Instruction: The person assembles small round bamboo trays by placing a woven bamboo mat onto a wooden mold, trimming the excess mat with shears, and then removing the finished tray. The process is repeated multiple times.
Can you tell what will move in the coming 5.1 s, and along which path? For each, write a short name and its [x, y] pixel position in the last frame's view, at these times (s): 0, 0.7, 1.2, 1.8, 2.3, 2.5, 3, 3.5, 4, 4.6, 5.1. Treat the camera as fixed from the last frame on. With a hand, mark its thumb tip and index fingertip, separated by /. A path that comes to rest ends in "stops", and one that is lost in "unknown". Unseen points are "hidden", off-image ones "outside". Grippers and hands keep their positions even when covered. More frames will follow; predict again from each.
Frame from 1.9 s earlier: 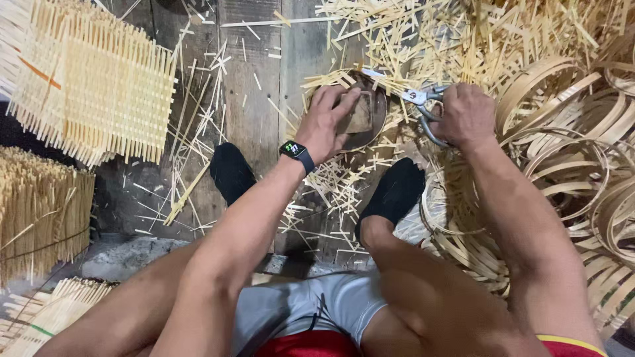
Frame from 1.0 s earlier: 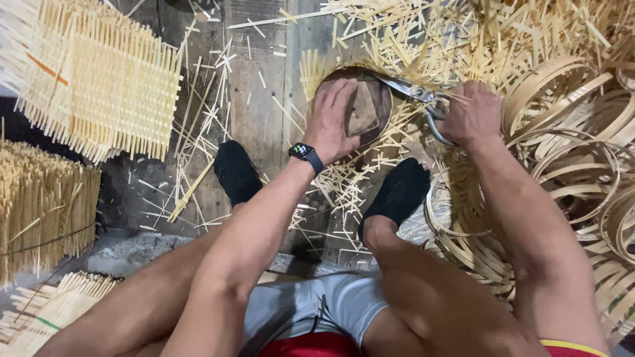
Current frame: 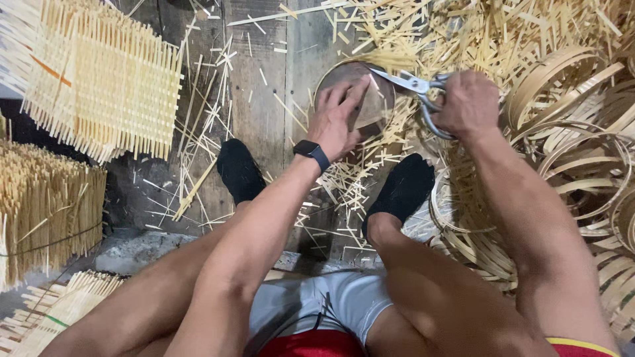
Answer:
large metal shears: [420, 86] [418, 80] [417, 86] [471, 56] [478, 53] stops
round wooden mold with block handle: [359, 101] [359, 98] [363, 106] [369, 118] [375, 124] [375, 123] [377, 112] [373, 108] [411, 133] [440, 127] [443, 132]
small round bamboo tray: [355, 100] [355, 98] [360, 106] [368, 115] [375, 122] [375, 122] [378, 115] [368, 106] [354, 105] [327, 44] outside
left hand: [354, 134]/[367, 77] [364, 139]/[383, 98] [354, 147]/[385, 121] [361, 77]/[360, 76] [365, 73]/[360, 68] [340, 114]/[338, 117] [342, 125]/[342, 119] [343, 122]/[343, 120] [321, 77]/[329, 87] [319, 98]/[328, 79] outside
right hand: [435, 101]/[460, 99] [432, 102]/[457, 85] [427, 103]/[454, 87] [434, 98]/[449, 82] [413, 114]/[425, 113] [408, 131]/[413, 136] [414, 127]/[415, 132] [412, 120]/[412, 121] [430, 129]/[423, 115] [460, 134]/[451, 115] [461, 139]/[442, 133]

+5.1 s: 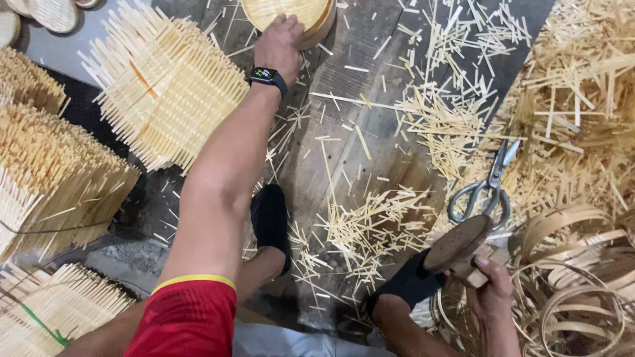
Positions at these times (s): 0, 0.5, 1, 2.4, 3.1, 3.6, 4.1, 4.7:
round wooden mold with block handle: [464, 248] [448, 241] [394, 197] hidden hidden hidden hidden hidden
small round bamboo tray: [286, 8] [289, 8] [301, 24] stops
square woven bamboo mat: [184, 97] [184, 97] [184, 97] [398, 200] [405, 222] stops
thin bamboo hoop: hidden hidden hidden hidden outside outside outside [443, 257]
left hand: [291, 45]/[301, 25] [297, 51]/[310, 22] [361, 172]/[360, 152] [350, 190]/[348, 177] [325, 163]/[310, 141] [551, 317]/[572, 306] [471, 301]/[437, 329] [352, 196]/[375, 205]
right hand: [482, 261]/[462, 248] [470, 254]/[454, 234] [418, 209]/[411, 203] [427, 222]/[434, 211] outside outside [442, 318]/[457, 325] [576, 339]/[507, 301]

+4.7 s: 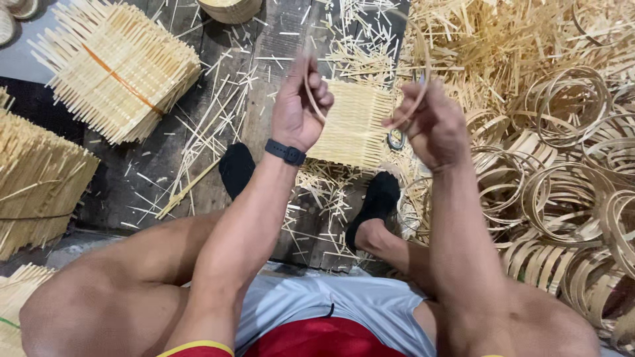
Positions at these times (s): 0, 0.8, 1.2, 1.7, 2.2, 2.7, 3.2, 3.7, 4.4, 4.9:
square woven bamboo mat: [347, 124] [347, 124] [347, 124] [347, 124] [347, 124] [363, 105] [340, 121] [342, 119] [331, 130] [365, 120]
thin bamboo hoop: [365, 74] [339, 119] [334, 124] [337, 122] [339, 124] [349, 119] [338, 125] [337, 122] [326, 131] [341, 120]
left hand: [294, 55]/[312, 64] [308, 98]/[304, 97] [302, 117]/[299, 109] [304, 116]/[299, 109] [307, 121]/[302, 113] [346, 84]/[349, 83] [345, 85]/[337, 92] [353, 98]/[337, 92] [331, 103]/[324, 93] [333, 146]/[338, 145]
right hand: [444, 75]/[409, 86] [374, 117]/[378, 117] [368, 125]/[372, 121] [370, 123]/[374, 120] [370, 125]/[372, 123] [324, 143]/[330, 111] [352, 84]/[352, 101] [384, 150]/[380, 138] [482, 110]/[484, 106] [394, 140]/[387, 145]

